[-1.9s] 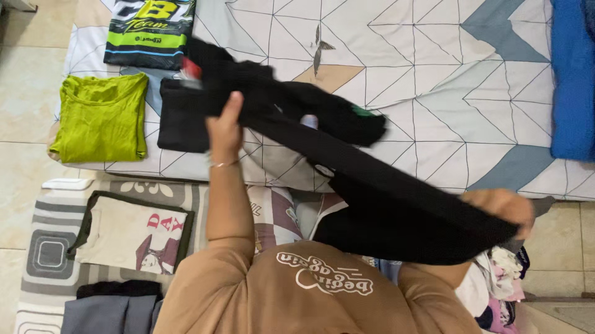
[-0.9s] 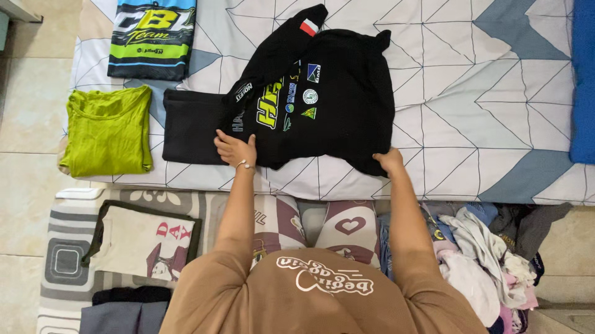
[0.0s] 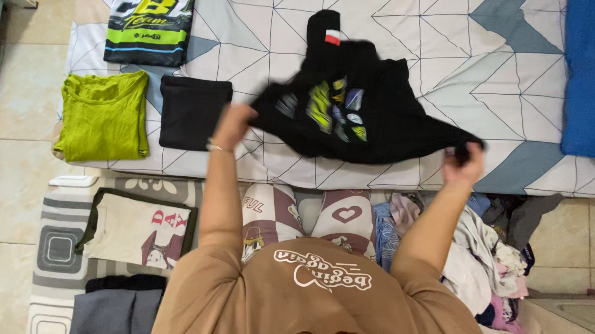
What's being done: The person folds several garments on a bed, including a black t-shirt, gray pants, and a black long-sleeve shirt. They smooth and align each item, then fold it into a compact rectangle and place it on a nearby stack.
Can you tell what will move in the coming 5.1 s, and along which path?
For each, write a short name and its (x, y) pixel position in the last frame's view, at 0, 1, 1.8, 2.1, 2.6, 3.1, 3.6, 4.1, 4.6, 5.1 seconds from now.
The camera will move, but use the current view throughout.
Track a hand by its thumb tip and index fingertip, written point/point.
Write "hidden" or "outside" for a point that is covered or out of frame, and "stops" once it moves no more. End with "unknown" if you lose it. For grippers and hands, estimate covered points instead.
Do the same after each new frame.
black t-shirt with printed logos: (353, 107) (370, 107) (357, 36) (376, 8) (334, 90) (337, 100) (336, 99) (331, 103) stops
left hand: (255, 117)/(259, 112) (314, 101)/(315, 104) outside outside (244, 147)/(245, 149) (237, 176)/(231, 179) (240, 116)/(231, 122) (241, 144)/(230, 151) (263, 161)/(249, 155) (283, 187)/(281, 176)
right hand: (466, 145)/(463, 142) (488, 168)/(483, 167) (554, 48)/(542, 44) (556, 61)/(548, 59) (423, 154)/(425, 154) (427, 170)/(441, 171) (423, 142)/(438, 144) (413, 166)/(432, 175) (414, 175)/(429, 187) (424, 183)/(439, 185)

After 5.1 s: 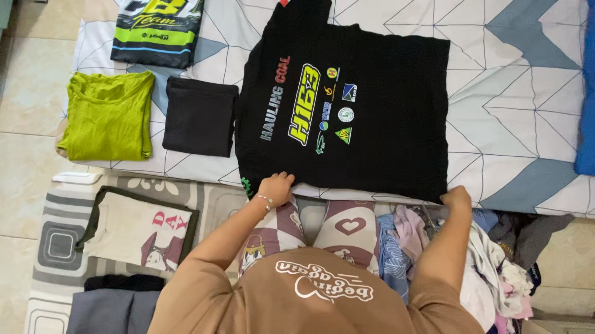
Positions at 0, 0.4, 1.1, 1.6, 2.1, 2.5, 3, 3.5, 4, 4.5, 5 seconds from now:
black t-shirt with printed logos: (340, 109) (343, 102) (338, 117) (337, 122) (333, 120) (338, 123) (335, 106) (335, 108) (347, 82) (336, 77) (337, 79)
left hand: (288, 191)/(287, 180) (284, 97)/(278, 92) (260, 28)/(254, 36) (252, 59)/(241, 68) (247, 67)/(232, 73) (269, 31)/(259, 17) (302, 44)/(294, 28) (296, 115)/(283, 96) (287, 133)/(269, 113) (309, 152)/(307, 144) (299, 154)/(300, 152)
right hand: (433, 192)/(449, 194) (419, 113)/(432, 108) (435, 63)/(441, 65) (437, 70)/(443, 75) (436, 72)/(443, 75) (435, 69)/(440, 70) (403, 72)/(426, 61) (401, 125)/(429, 117) (403, 144)/(428, 134) (421, 147)/(432, 149) (421, 154)/(428, 155)

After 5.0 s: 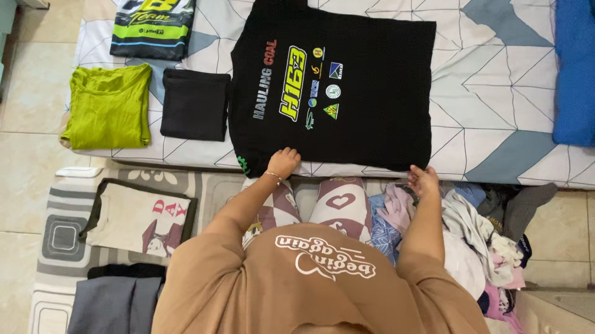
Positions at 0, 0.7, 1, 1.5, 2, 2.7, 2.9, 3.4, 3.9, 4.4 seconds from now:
black t-shirt with printed logos: (330, 88) (331, 85) (337, 74) (331, 66) (336, 60) (337, 103) (337, 100) (335, 94) (336, 91) (334, 86)
left hand: (294, 162)/(295, 160) (259, 173)/(248, 166) (236, 109)/(240, 111) (233, 104)/(221, 102) (222, 93)/(220, 96) (264, 111)/(248, 102) (258, 103)/(252, 101) (256, 100)/(251, 95) (243, 110)/(233, 111) (238, 134)/(230, 133)
right hand: (413, 161)/(420, 162) (421, 160)/(431, 156) (447, 119)/(451, 116) (415, 111)/(425, 119) (434, 113)/(440, 115) (430, 127)/(427, 116) (426, 122)/(429, 117) (426, 120)/(432, 114) (434, 129)/(455, 129) (429, 134)/(429, 143)

